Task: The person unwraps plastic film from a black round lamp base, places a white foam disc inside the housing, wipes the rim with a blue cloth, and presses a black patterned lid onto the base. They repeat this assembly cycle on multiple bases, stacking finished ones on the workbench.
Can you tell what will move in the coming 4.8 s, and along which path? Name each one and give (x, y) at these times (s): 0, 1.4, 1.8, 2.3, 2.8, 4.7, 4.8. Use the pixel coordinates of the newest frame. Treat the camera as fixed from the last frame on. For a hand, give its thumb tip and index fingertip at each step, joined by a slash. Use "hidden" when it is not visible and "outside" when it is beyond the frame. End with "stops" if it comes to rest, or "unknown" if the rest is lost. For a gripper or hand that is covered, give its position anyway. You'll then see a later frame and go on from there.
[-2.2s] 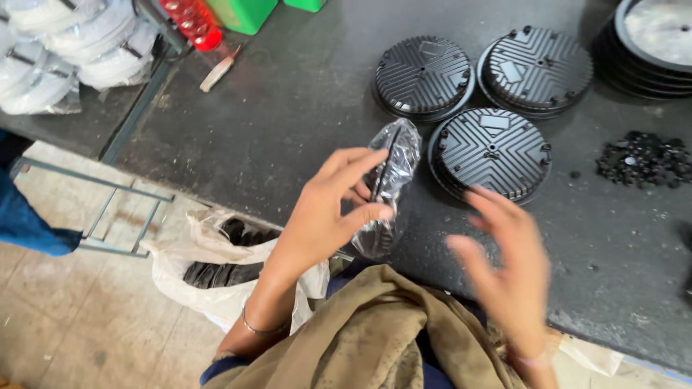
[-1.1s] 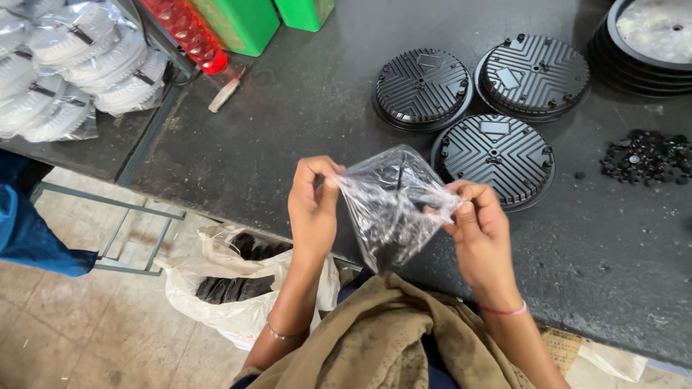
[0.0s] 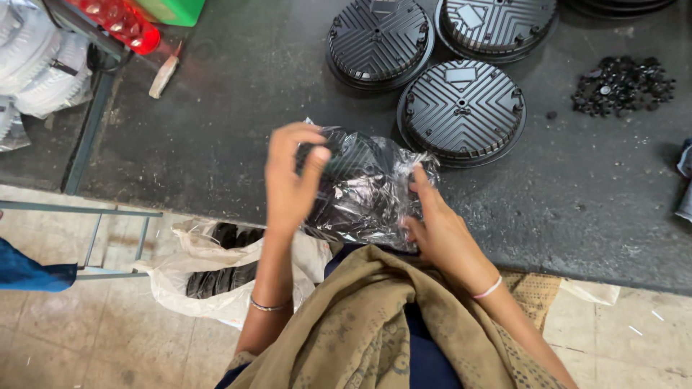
clear plastic film: (368, 192) (241, 187) (324, 213) (674, 326) hidden hidden hidden
black patterned round lamp base: (355, 184) (276, 114) stops
black patterned round lamp base: (378, 41) (378, 41) (378, 41) (378, 41) (378, 41) (318, 26) (304, 23)
left hand: (323, 154)/(315, 145) (237, 205)/(226, 196) (313, 187)/(311, 192) (488, 241)/(506, 200) (443, 226)/(450, 199) (364, 59)/(375, 41) (350, 54)/(359, 37)
right hand: (406, 219)/(414, 164) (346, 146)/(351, 154) (348, 250)/(341, 186) (676, 323)/(665, 313) (613, 226)/(611, 220) unknown

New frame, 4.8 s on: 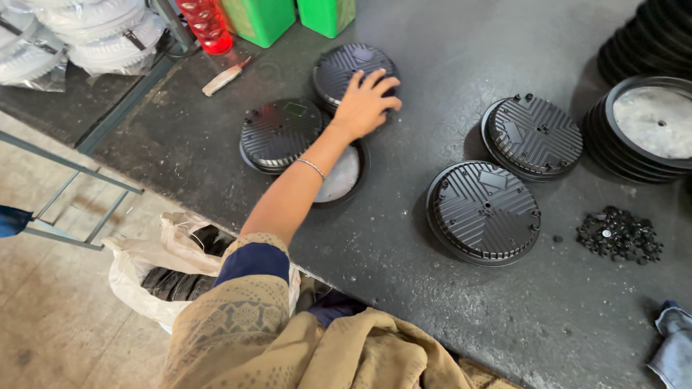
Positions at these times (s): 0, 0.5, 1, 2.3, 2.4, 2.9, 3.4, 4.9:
black patterned round lamp base: (282, 133) (282, 133) (265, 122) (235, 109) stops
black patterned round lamp base: (486, 211) (486, 211) (486, 211) (446, 210) (414, 193) (338, 158) (320, 141) (320, 141)
black patterned lamp base with white insert: (534, 135) (534, 135) (534, 135) (534, 135) (534, 135) (534, 135) (514, 145) (443, 242)
black round housing with white disc: (336, 173) (336, 173) (307, 149) hidden hidden hidden hidden hidden
left hand: (383, 118)/(397, 107) (401, 148)/(405, 121) (325, 179)/(323, 143) (395, 191)/(395, 151) (394, 205)/(391, 165) (361, 212)/(354, 166) (444, 182)/(442, 152) (427, 124)/(446, 156)

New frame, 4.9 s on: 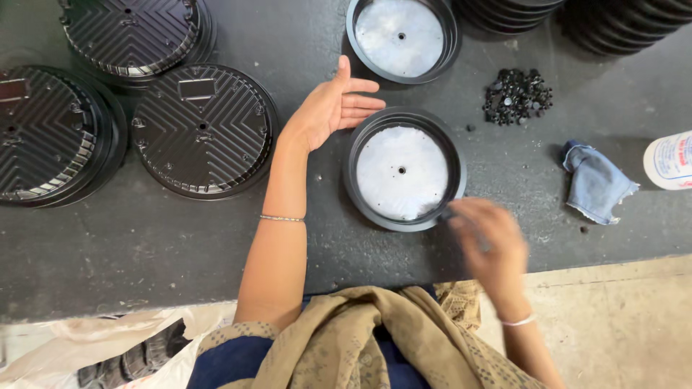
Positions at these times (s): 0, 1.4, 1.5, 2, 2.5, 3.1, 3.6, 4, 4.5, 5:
black patterned lamp base with white insert: (403, 170) (403, 170) (403, 170) (403, 170) (414, 199) (364, 199) (396, 199) (399, 191) (395, 189) (390, 192)
blue denim cloth: (597, 182) (597, 182) (597, 182) (597, 182) (597, 182) (597, 182) (563, 166) (442, 166) stops
left hand: (338, 60)/(373, 87) (370, 81)/(413, 102) (371, 84)/(415, 104) (368, 97)/(405, 112) (377, 112)/(393, 111) (356, 169)/(365, 150) (383, 164)/(387, 140) (394, 147)/(397, 132) (387, 143)/(387, 131) (383, 147)/(385, 133)
right hand: (457, 223)/(456, 206) (543, 224)/(545, 218) (543, 225)/(545, 219) (495, 244)/(499, 238) (392, 272)/(393, 251) (406, 255)/(408, 240) (582, 179)/(572, 173) (464, 178)/(451, 174) (460, 164)/(447, 164) (463, 178)/(449, 179)

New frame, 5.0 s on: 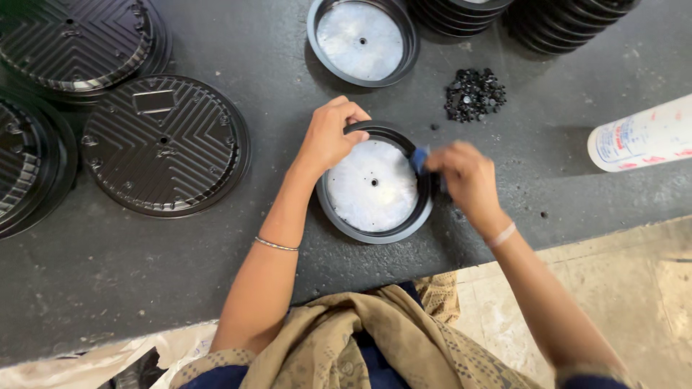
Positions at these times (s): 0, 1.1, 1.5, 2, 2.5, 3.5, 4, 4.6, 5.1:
black patterned lamp base with white insert: (374, 182) (361, 194) (361, 194) (361, 194) (367, 195) (370, 192) (370, 191) (370, 194) (373, 197)
blue denim cloth: (422, 160) outside outside outside (661, 150) (388, 140) (395, 142) (406, 239) (536, 177)
white plastic bottle: (644, 136) (645, 140) outside outside (634, 164) stops
left hand: (364, 136)/(365, 122) (344, 130)/(345, 121) (345, 135)/(347, 126) (353, 143)/(352, 128) (352, 152)/(356, 134) (358, 147)/(361, 133) (358, 148)/(361, 135) (357, 149)/(360, 135) (325, 103)/(343, 105)
right hand: (445, 161)/(431, 162) outside outside outside unknown

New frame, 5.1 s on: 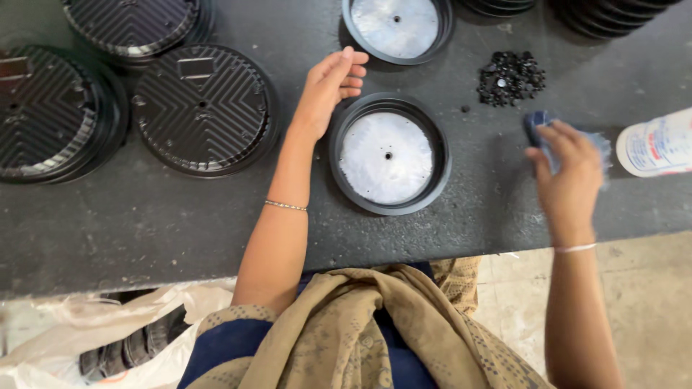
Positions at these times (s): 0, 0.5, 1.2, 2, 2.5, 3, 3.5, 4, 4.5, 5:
black patterned lamp base with white insert: (389, 155) (390, 143) (393, 121) stops
blue denim cloth: (562, 146) (545, 138) stops
small black plug: (465, 108) (465, 108) (463, 107) (397, 120) (395, 119) (393, 119) hidden hidden hidden hidden
left hand: (347, 53)/(365, 60) (337, 38)/(369, 50) (361, 106)/(364, 87) (366, 87)/(360, 98) (365, 86)/(359, 95) (363, 86)/(357, 96) (362, 86)/(356, 97) (362, 84)/(356, 94) stops
right hand: (528, 152)/(534, 137) (391, 191)/(385, 176) (469, 111)/(474, 100) (403, 124)/(399, 111) (400, 122)/(395, 110) (398, 122)/(393, 110) (407, 112)/(406, 80) (406, 114)/(399, 49) (403, 121)/(389, 57) (399, 122)/(391, 47)

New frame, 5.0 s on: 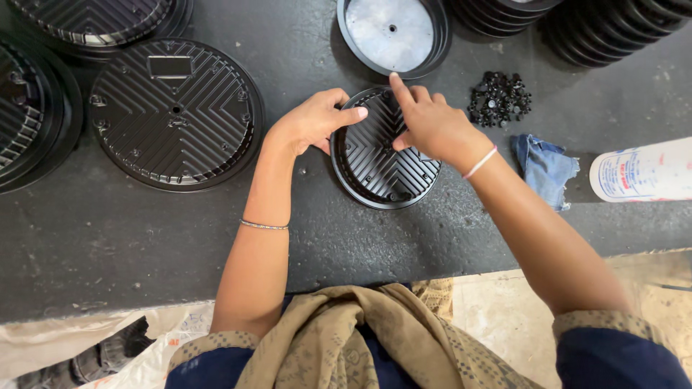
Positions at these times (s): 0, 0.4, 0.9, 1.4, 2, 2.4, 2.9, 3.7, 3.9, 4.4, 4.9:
black patterned lamp base with white insert: (386, 147) (383, 147) (382, 165) (389, 173) (388, 174) (393, 174) (388, 172) outside outside outside outside
left hand: (364, 110)/(354, 116) (360, 111)/(351, 117) (356, 123)/(349, 123) (360, 133)/(359, 126) (379, 165)/(362, 91) (381, 167)/(366, 88) (379, 168)/(368, 88) (338, 76)/(297, 35) (335, 72)/(296, 34) (333, 75)/(300, 42) (316, 66)/(301, 52)
right hand: (397, 152)/(394, 75) (392, 152)/(390, 84) (389, 159)/(389, 89) (452, 159)/(438, 153) (439, 171)/(436, 148) (437, 171)/(436, 148) (438, 171)/(430, 151) outside outside (491, 7)/outside (379, 82)/(378, 63)

